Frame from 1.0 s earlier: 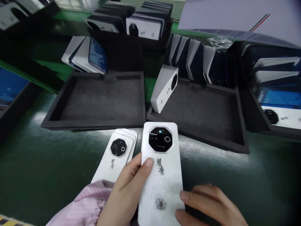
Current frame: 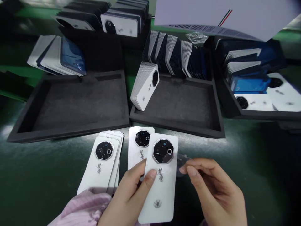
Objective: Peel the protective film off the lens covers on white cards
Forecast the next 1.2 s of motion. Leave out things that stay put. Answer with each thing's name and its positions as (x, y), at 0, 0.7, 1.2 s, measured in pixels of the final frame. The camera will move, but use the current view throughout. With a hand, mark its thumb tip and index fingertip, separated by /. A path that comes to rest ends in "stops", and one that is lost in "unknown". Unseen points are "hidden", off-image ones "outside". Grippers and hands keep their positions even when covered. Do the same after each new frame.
white card with black lens cover: (160, 178) (164, 184) (165, 185)
clear protective lens film: (182, 165) (172, 167) (171, 159)
left hand: (160, 166)/(166, 168) (164, 171)/(173, 168) (165, 170)/(174, 165)
right hand: (187, 166)/(186, 168) (183, 168)/(183, 175) (180, 165)/(180, 167)

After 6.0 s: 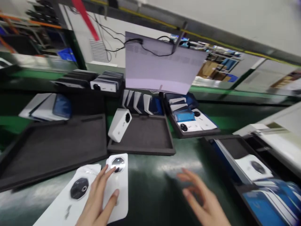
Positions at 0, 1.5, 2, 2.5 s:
white card with black lens cover: (69, 206) (116, 195) (120, 201) (121, 197)
right hand: (189, 184)/(185, 169) (127, 181)/(124, 169) (131, 176)/(130, 182) (122, 190)/(125, 173)

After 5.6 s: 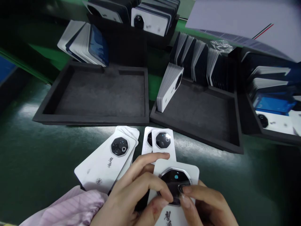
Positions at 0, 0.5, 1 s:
left hand: (159, 191)/(170, 204) (165, 188)/(159, 161) (172, 196)/(176, 196)

